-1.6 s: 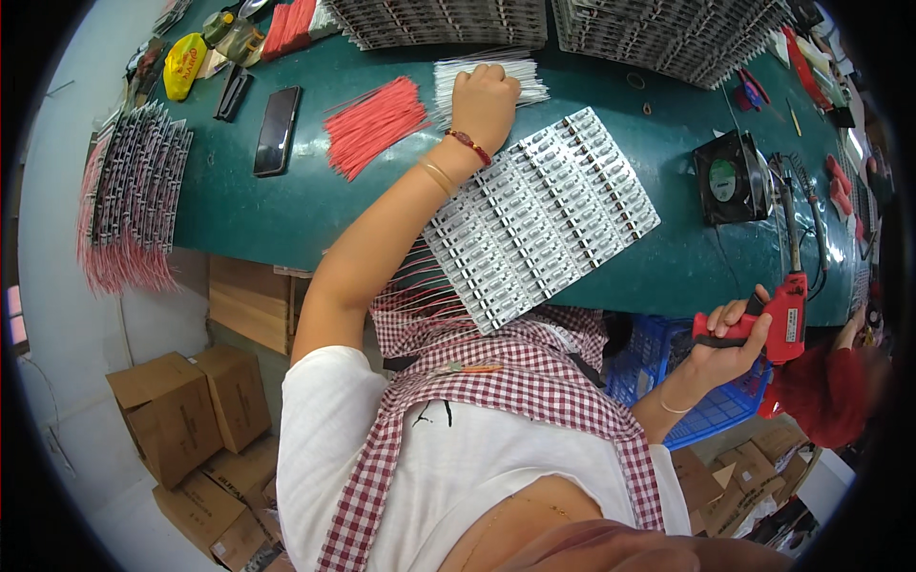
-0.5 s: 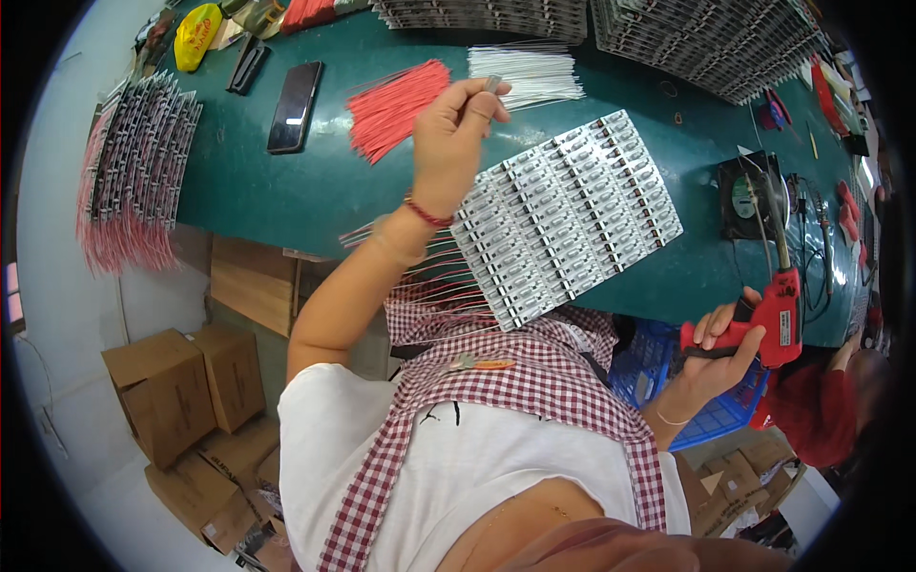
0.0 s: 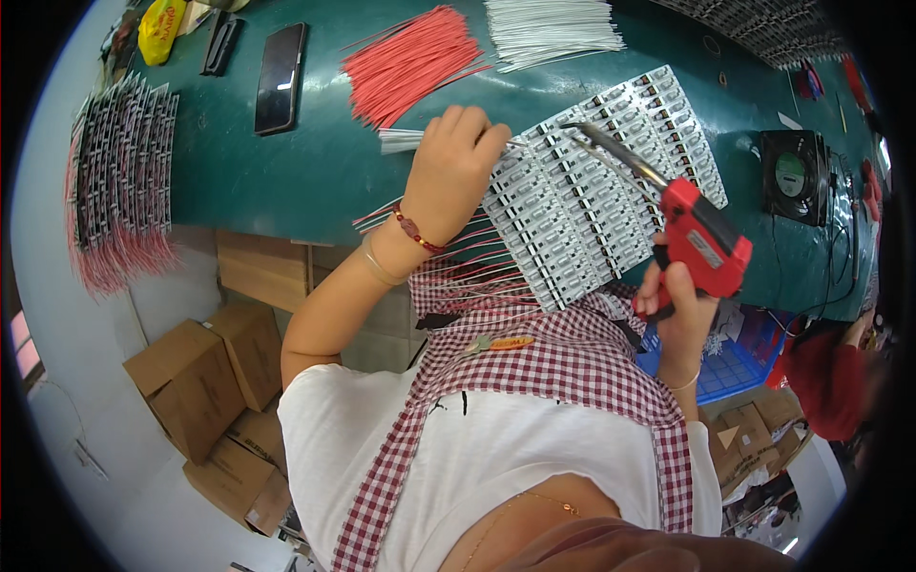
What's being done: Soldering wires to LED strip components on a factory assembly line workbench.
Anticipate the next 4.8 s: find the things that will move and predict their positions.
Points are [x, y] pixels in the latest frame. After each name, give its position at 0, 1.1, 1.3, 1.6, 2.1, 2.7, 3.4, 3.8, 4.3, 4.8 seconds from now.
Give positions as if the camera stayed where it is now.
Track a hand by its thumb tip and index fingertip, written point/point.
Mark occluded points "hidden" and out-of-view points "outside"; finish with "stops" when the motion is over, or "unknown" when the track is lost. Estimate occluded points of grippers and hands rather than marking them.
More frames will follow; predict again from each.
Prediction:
red soldering gun: [697, 237] [643, 248] [646, 252] [662, 256] [650, 265] [645, 266] [647, 266] [664, 271] [661, 276] [651, 278]
small bunch of white wires: [447, 142] [456, 160] [455, 161] [458, 160] [464, 171] [466, 172] [468, 172] [471, 175] [478, 187] [479, 187]
left hand: [488, 150]/[502, 136] [498, 165]/[511, 142] [498, 167]/[509, 143] [500, 165]/[512, 143] [507, 178]/[519, 157] [508, 177]/[519, 160] [513, 180]/[519, 164] [516, 180]/[521, 165] [519, 193]/[534, 169] [521, 192]/[533, 169]
right hand: [673, 262]/[661, 235] [606, 277]/[612, 264] [601, 282]/[610, 268] [626, 277]/[632, 247] [613, 289]/[614, 276] [606, 293]/[611, 276] [610, 288]/[613, 276] [622, 290]/[626, 262] [628, 294]/[628, 265] [617, 298]/[620, 281]

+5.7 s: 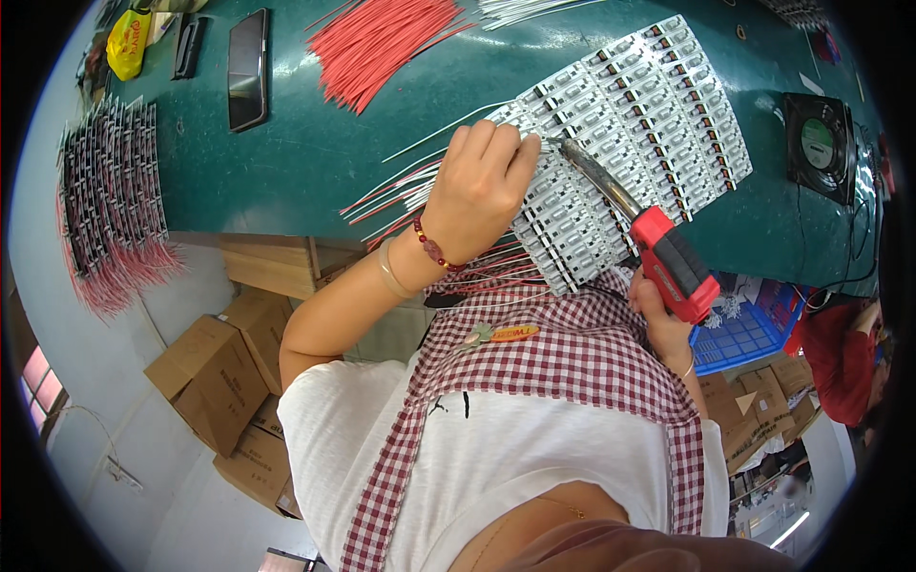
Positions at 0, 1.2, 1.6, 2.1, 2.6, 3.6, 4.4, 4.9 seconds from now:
red soldering gun: [670, 262] [684, 279] [682, 285] [682, 287] [689, 291] [687, 298] [674, 291] [693, 301]
small bunch of white wires: [469, 166] [480, 177] [489, 188] [489, 187] [488, 187] [494, 195] stops
left hand: [515, 168]/[536, 139] [526, 178]/[545, 150] [534, 191]/[553, 163] [535, 187]/[551, 163] [536, 188]/[551, 163] [539, 200]/[560, 176] [541, 197]/[558, 175] [536, 194]/[551, 173]
right hand: [630, 284]/[638, 255] [637, 300]/[645, 273] [639, 306]/[642, 281] [636, 305]/[639, 290] [641, 307]/[644, 289] [641, 315]/[648, 291] [632, 311]/[635, 295] [652, 319]/[650, 296]

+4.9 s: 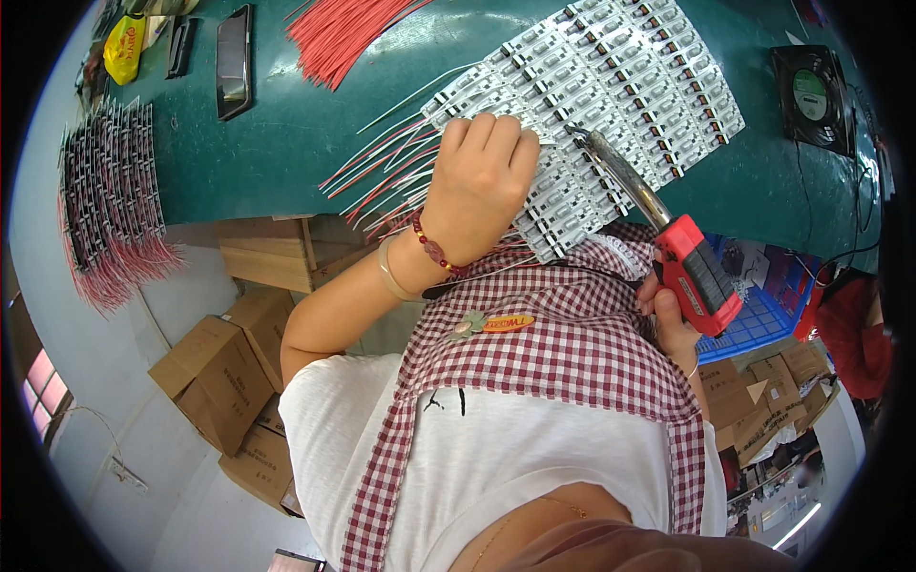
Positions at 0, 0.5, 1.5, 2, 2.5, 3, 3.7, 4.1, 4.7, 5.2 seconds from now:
red soldering gun: [696, 272] [686, 275] [685, 274] [690, 278] [689, 274] [859, 322] [698, 263] [680, 265] [691, 270] [690, 284]
small bunch of white wires: [469, 163] [479, 175] [480, 176] [481, 174] [481, 175] [476, 148] [480, 161] [487, 159] [483, 159] [496, 183]
left hand: [516, 161]/[530, 138] [524, 175]/[545, 151] [526, 174]/[545, 149] [528, 173]/[546, 151] [527, 174]/[543, 154] [514, 155]/[523, 135] [520, 161]/[538, 138] [529, 161]/[544, 138] [522, 160]/[538, 135] [539, 188]/[550, 161]
right hand: [651, 292]/[649, 268] [644, 294]/[646, 273] [641, 297]/[650, 260] [644, 301]/[657, 258] [645, 293]/[646, 265] [846, 313]/[846, 269] [659, 284]/[664, 243] [632, 282]/[637, 265] [643, 288]/[640, 280] [648, 304]/[653, 275]

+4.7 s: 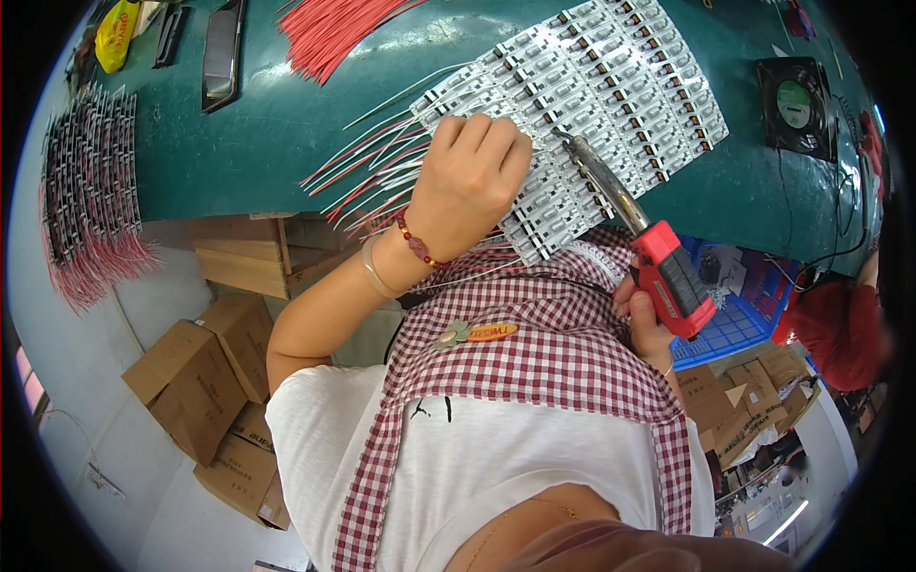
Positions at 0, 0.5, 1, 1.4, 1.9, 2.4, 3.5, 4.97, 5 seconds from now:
red soldering gun: [670, 276] [668, 290] [661, 294] [664, 298] [667, 307] [666, 310] [668, 317] [663, 324] [663, 324]
small bunch of white wires: [465, 163] [478, 187] [479, 190] [479, 188] [488, 199] [488, 199] [497, 210] [502, 218] [501, 218]
left hand: [504, 165]/[521, 141] [520, 194]/[532, 167] [516, 188]/[539, 168] [516, 188]/[536, 169] [523, 202]/[548, 182] [525, 197]/[546, 179] [536, 208]/[552, 188] [538, 218]/[558, 203] [538, 218]/[558, 203]
right hand: [622, 294]/[618, 287] [627, 310]/[631, 282] [615, 310]/[619, 293] [621, 312]/[625, 295] [626, 322]/[625, 310] [625, 325]/[624, 312] [627, 333]/[626, 314] [623, 335]/[623, 325] [623, 334]/[623, 325]

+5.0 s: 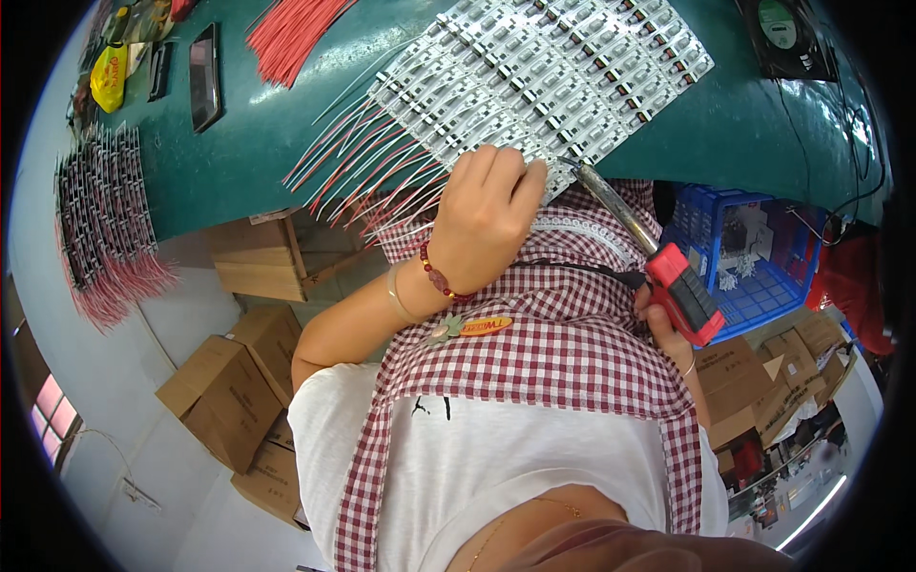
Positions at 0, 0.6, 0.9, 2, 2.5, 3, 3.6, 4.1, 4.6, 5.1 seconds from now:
red soldering gun: [683, 292] [687, 294] [686, 299] [713, 278] [773, 193] [780, 190] [786, 183] [787, 176] [784, 163] [748, 137]
small bunch of red wires: hidden hidden hidden hidden hidden hidden [302, 19] outside [268, 25] [362, 65]
left hand: [524, 185]/[541, 166] [523, 180]/[535, 167] [539, 173]/[541, 170] [534, 163]/[533, 162] [523, 209]/[534, 144] [528, 185]/[523, 109] outside [270, 1]/outside [267, 26]/[275, 5] [388, 53]/[401, 32]
right hand: [640, 306]/[640, 296] [642, 310]/[642, 298] [643, 313]/[641, 303] [689, 299]/[674, 253] [770, 211]/[730, 167] [771, 208]/[734, 162] [777, 199]/[738, 151] [777, 193]/[737, 148] [776, 181]/[730, 136] [747, 163]/[693, 129]

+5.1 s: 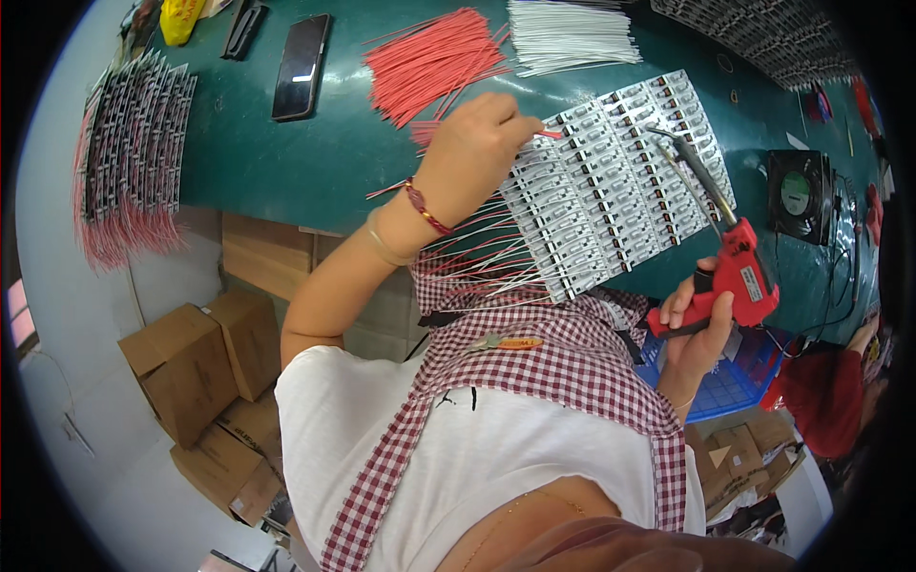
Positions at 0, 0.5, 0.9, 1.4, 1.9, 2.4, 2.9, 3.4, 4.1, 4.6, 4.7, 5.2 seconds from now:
red soldering gun: [740, 275] [724, 255] [746, 275] [732, 137] [700, 122] [687, 158] [694, 262] [706, 263] [755, 267] [707, 235] [713, 225] [726, 224]
small bunch of red wires: [490, 133] [528, 141] [644, 320] [626, 242] [608, 209] [591, 235] [606, 297] [622, 288] [563, 235] [471, 110] [458, 73] [444, 57]
thin silver solder wire: hidden hidden hidden [690, 264] [730, 344] [680, 305] [603, 322] hidden hidden hidden hidden hidden
left hand: [515, 132]/[533, 120] [528, 171]/[554, 155] [647, 347]/[665, 301] [646, 278]/[639, 242] [622, 230]/[620, 215] [613, 255]/[613, 233] [617, 319]/[624, 282] [629, 317]/[635, 279] [593, 254]/[598, 223] [507, 101]/[515, 92] [490, 70]/[499, 59] [472, 50]/[473, 43]
right hand: [734, 292]/[705, 260] [722, 281]/[676, 240] [751, 329]/[747, 245] [718, 361]/[699, 346] [773, 431]/[750, 435] [707, 453]/[701, 451] [607, 449]/[595, 447] [610, 353]/[582, 357] [749, 286]/[723, 226] [681, 247]/[672, 209] [687, 235]/[675, 202] [713, 232]/[689, 201]

